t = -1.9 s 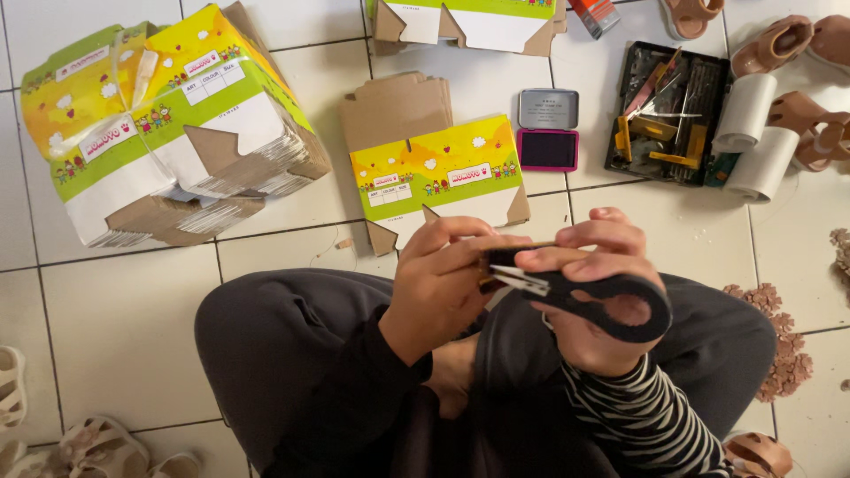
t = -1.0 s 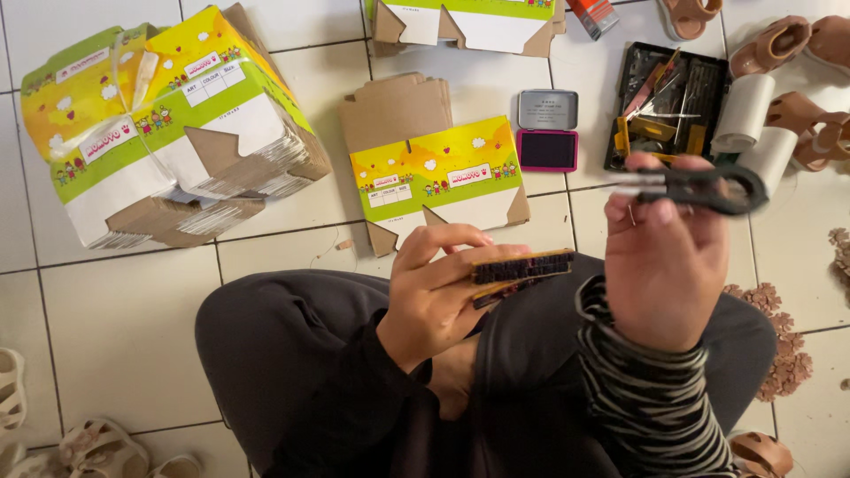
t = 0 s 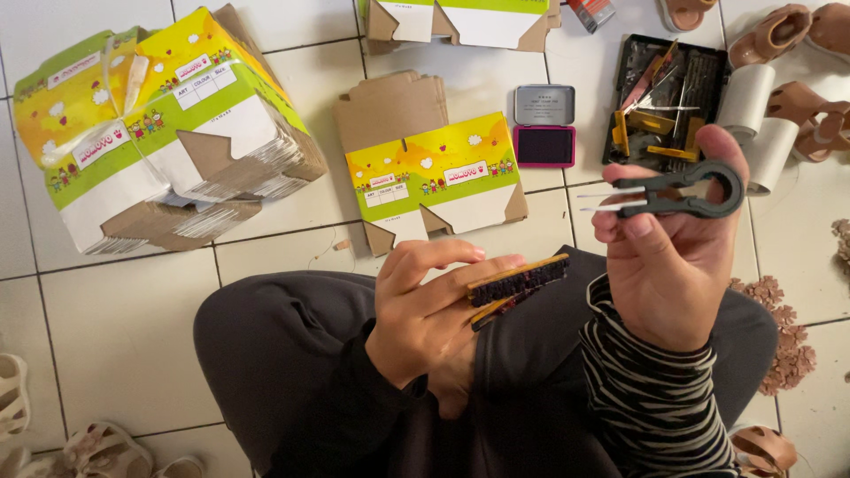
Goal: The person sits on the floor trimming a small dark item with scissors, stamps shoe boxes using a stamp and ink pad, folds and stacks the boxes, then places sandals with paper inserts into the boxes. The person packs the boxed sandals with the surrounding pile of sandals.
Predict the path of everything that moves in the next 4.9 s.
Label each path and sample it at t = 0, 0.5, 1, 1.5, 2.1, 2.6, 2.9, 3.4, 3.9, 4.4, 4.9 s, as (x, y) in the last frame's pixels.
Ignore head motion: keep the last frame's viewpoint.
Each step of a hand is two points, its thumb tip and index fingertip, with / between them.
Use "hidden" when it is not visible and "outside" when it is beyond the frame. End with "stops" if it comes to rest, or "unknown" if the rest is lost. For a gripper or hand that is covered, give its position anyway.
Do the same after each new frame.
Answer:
black thread snips: (667, 194) (662, 189) (659, 187) (668, 185) (669, 186) (644, 260) (611, 292) (606, 300) (619, 293) (584, 302) (607, 290)
yellow rubber type stamp: (519, 280) (517, 281) (513, 282) (511, 279) (511, 279) (506, 285) (503, 287) (503, 285) (514, 263) (503, 250) (502, 249)
yellow rubber type stamp: (497, 311) (496, 314) (492, 314) (492, 310) (494, 311) (493, 314) (493, 316) (497, 314) (490, 295) (485, 283) (490, 278)
left hand: (501, 309)/(515, 276) (501, 306)/(507, 278) (502, 302)/(510, 277) (506, 294)/(510, 276) (509, 293)/(510, 276) (501, 297)/(513, 282) (515, 302)/(514, 286) (518, 302)/(505, 291) (497, 285)/(504, 260) (491, 272)/(501, 251) (497, 275)/(503, 253)
right hand: (639, 215)/(704, 143) (636, 210)/(712, 135) (632, 207)/(706, 133) (638, 204)/(707, 139) (641, 208)/(707, 139) (595, 278)/(691, 225) (556, 301)/(655, 267) (541, 302)/(650, 271) (544, 289)/(661, 265) (525, 292)/(628, 281) (543, 290)/(649, 260)

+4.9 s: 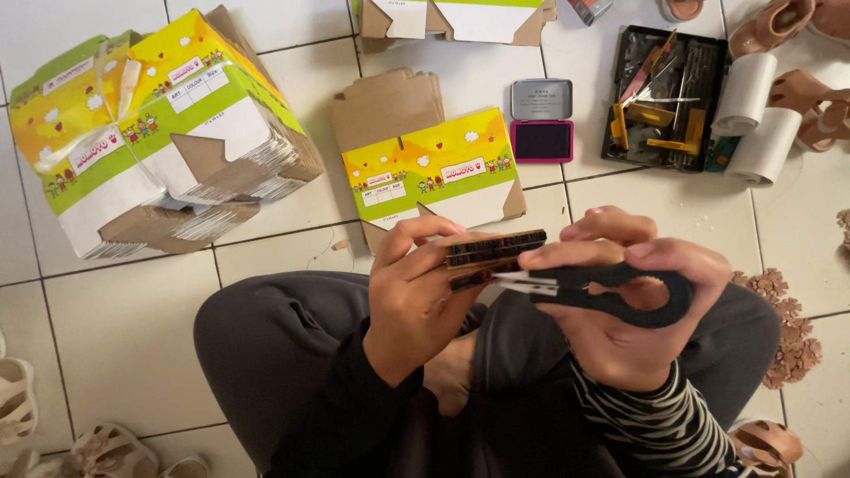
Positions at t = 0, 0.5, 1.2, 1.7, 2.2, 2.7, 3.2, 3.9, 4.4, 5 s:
black thread snips: (598, 288) (588, 286) (541, 223) (636, 105) (653, 120) (666, 132) stops
yellow rubber type stamp: (495, 248) (492, 251) (481, 223) (602, 113) (644, 132) stops
yellow rubber type stamp: (482, 278) (473, 280) (478, 246) (404, 214) (415, 191) (440, 222) (564, 129) (531, 129) (376, 189) (375, 192)
left hand: (490, 274)/(494, 253) (493, 276)/(496, 252) (476, 253)/(480, 235) (409, 227)/(404, 192) (412, 196)/(416, 175) (432, 229)/(435, 202) (342, 204)/(338, 189) (361, 198)/(357, 200) (360, 197)/(356, 197) (367, 198)/(353, 198)
right hand: (534, 288)/(637, 258) (537, 288)/(637, 247) (504, 233)/(504, 212) (615, 119)/(609, 113) (660, 113)/(699, 94) (457, 231)/(446, 214) (561, 133)/(565, 131) (538, 131)/(533, 130) (387, 201)/(376, 188) (387, 199)/(375, 191)

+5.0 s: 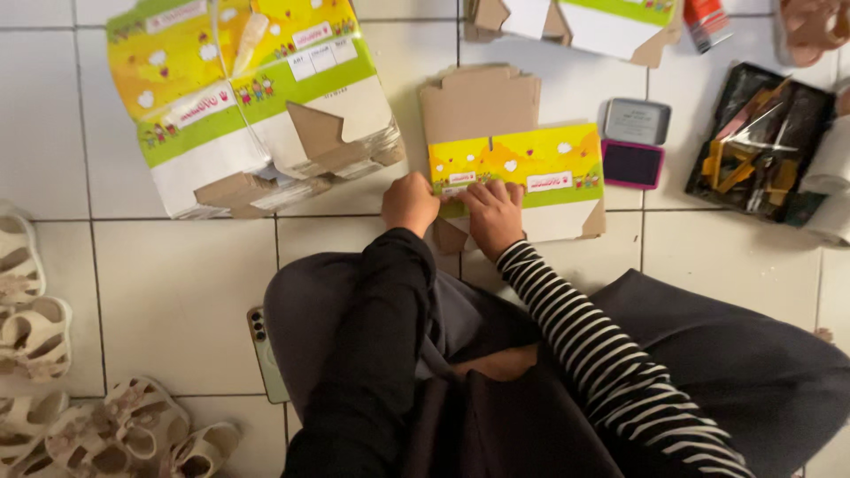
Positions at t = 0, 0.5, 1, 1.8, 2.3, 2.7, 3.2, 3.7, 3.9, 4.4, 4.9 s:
yellow rubber type stamp: (460, 194) (582, 228) (687, 207) (641, 164) (476, 193) (459, 191) (453, 193) (572, 222) (606, 220) (686, 144) (647, 165)
flat yellow-green shoe box: (513, 165) (510, 166) (553, 125) outside outside outside outside outside outside hidden hidden
flat yellow-green shoe box: hidden hidden (514, 163) (514, 163) (514, 163) (514, 163) (514, 163) (511, 167) (518, 172) outside outside
left hand: (443, 197)/(427, 194) (442, 226)/(430, 225) (463, 220)/(450, 187) (428, 190)/(426, 195) (440, 194)/(432, 193) (437, 195)/(431, 194) (445, 181)/(428, 191) (440, 213)/(426, 215) (447, 230)/(431, 214) (450, 118)/(438, 110) (436, 182)/(433, 188)
right hand: (470, 203)/(460, 193) (584, 224)/(591, 226) (698, 207)/(685, 204) (648, 164)/(645, 167) (486, 197)/(475, 184) (465, 195)/(455, 180) (469, 196)/(459, 190) (570, 218)/(577, 218) (609, 214)/(603, 212) (703, 142)/(697, 144) (654, 162)/(648, 164)

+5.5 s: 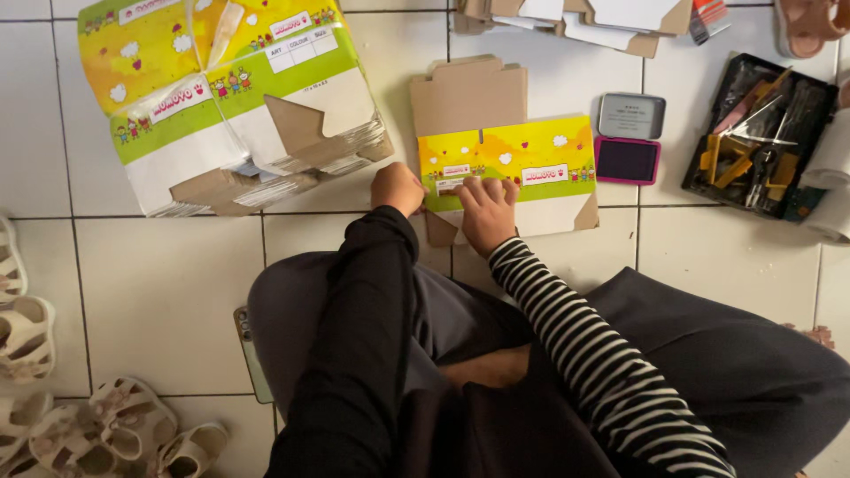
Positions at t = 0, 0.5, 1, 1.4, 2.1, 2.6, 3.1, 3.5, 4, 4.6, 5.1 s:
yellow rubber type stamp: (453, 191) (448, 186) (558, 196) (589, 218) (642, 158) (632, 155) (450, 182) (445, 180) (571, 195) (628, 227) (652, 159)
flat yellow-green shoe box: (505, 155) (505, 155) (505, 155) (503, 159) outside outside outside outside outside outside hidden
flat yellow-green shoe box: hidden hidden hidden hidden (504, 153) (504, 153) (504, 153) (504, 153) (504, 153) (516, 161) outside
left hand: (426, 187)/(423, 192) (444, 191)/(424, 196) (421, 187)/(408, 194) (440, 220)/(418, 210) (432, 188)/(421, 189) (434, 187)/(422, 184) (423, 182)/(425, 181) (439, 183)/(427, 184) (424, 194)/(414, 199) (429, 219)/(414, 199) (449, 152)/(422, 120)
right hand: (467, 201)/(456, 187) (464, 193)/(450, 181) (569, 186)/(571, 180) (592, 210)/(593, 209) (650, 158)/(647, 157) (640, 150)/(628, 147) (458, 187)/(449, 173) (465, 189)/(452, 179) (578, 180)/(581, 185) (631, 223)/(627, 218) (662, 151)/(664, 151)

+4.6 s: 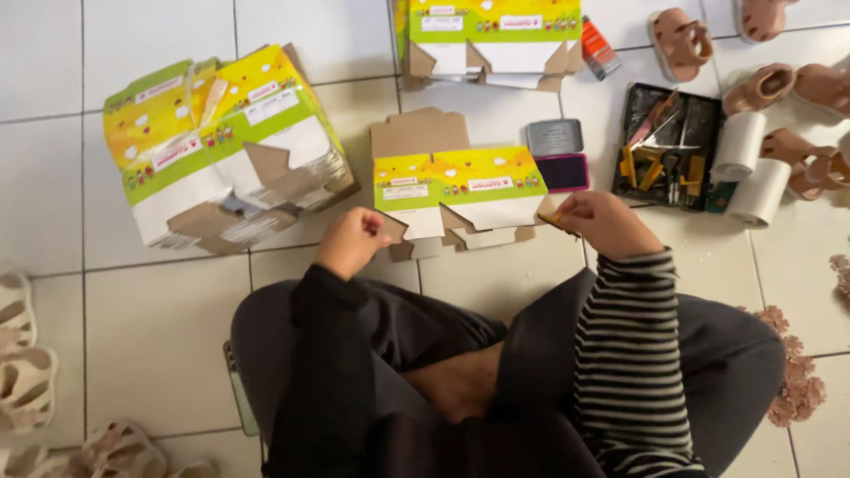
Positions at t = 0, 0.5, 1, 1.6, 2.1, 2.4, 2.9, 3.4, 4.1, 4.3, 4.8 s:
yellow rubber type stamp: (558, 222) (575, 169) (555, 167) (416, 210) (409, 211) (434, 195) (520, 233) (611, 147) (653, 148) stops
pink ink pad with metal lid: (558, 155) (558, 155) (558, 155) (558, 155) (558, 155) (558, 155) (558, 155) (558, 155) (558, 155) (558, 155) (546, 181)
flat yellow-green shoe box: (458, 179) (485, 32) (485, 32) (485, 32) (485, 32) (485, 32) (485, 32) hidden hidden hidden hidden
flat yellow-green shoe box: (465, 240) (465, 240) (465, 240) (465, 240) (465, 240) (465, 240) (455, 189) (499, 13) stops
left hand: (391, 237)/(378, 222) (394, 172)/(370, 149) (391, 210)/(388, 213) (391, 212)/(392, 212) (406, 219)/(395, 218) (375, 186)/(374, 198) (413, 247)/(406, 242) (389, 109)/(371, 93) (435, 200)/(439, 200) (443, 203)/(447, 205) (445, 207)/(447, 208)
right hand: (562, 220)/(560, 217) (583, 162)/(586, 162) (564, 163)/(562, 163) (429, 218)/(420, 205) (428, 222)/(417, 212) (444, 202)/(438, 195) (517, 227)/(524, 227) (633, 152)/(630, 143) (652, 156)/(662, 151) (581, 151)/(582, 126) (573, 157)/(576, 152)

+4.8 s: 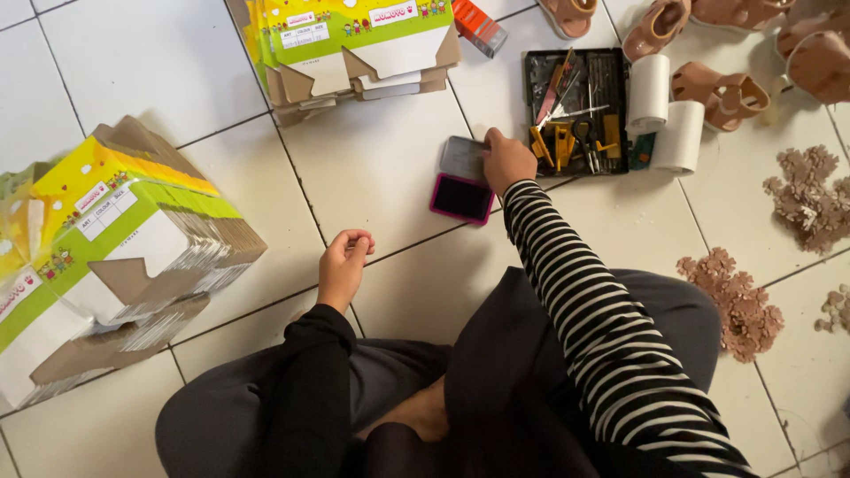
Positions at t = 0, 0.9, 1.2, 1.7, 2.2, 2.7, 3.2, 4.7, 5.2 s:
pink ink pad with metal lid: (464, 179) (460, 160) (570, 108) stops
tied bundle of flat shoe boxes: (106, 263) (106, 263) (106, 263) (106, 263) (106, 177) (89, 60) (98, 67) stops
loose stack of flat shoe boxes: (351, 49) (351, 49) (351, 49) (351, 49) (351, 49) (351, 49) (334, 14) (404, 231) (387, 231)
flat yellow-green shoe box: (359, 25) (359, 25) (359, 25) (359, 25) (359, 25) (359, 25) outside (396, 212) (377, 216)
left hand: (364, 239)/(368, 238) (361, 238)/(363, 236) (347, 235)/(345, 233) (38, 369)/outside (84, 263)/(78, 290) (41, 144)/(28, 162) (274, 61)/(253, 48) (297, 223)/(319, 222) (270, 224)/(308, 211)
right hand: (484, 148)/(487, 141) (474, 194)/(474, 154) (574, 128)/(590, 117) (427, 203)/(424, 161) (378, 244)/(383, 189) (386, 223)/(386, 182) (449, 19)/(449, 33) (485, 168)/(480, 170) (462, 188)/(455, 178)

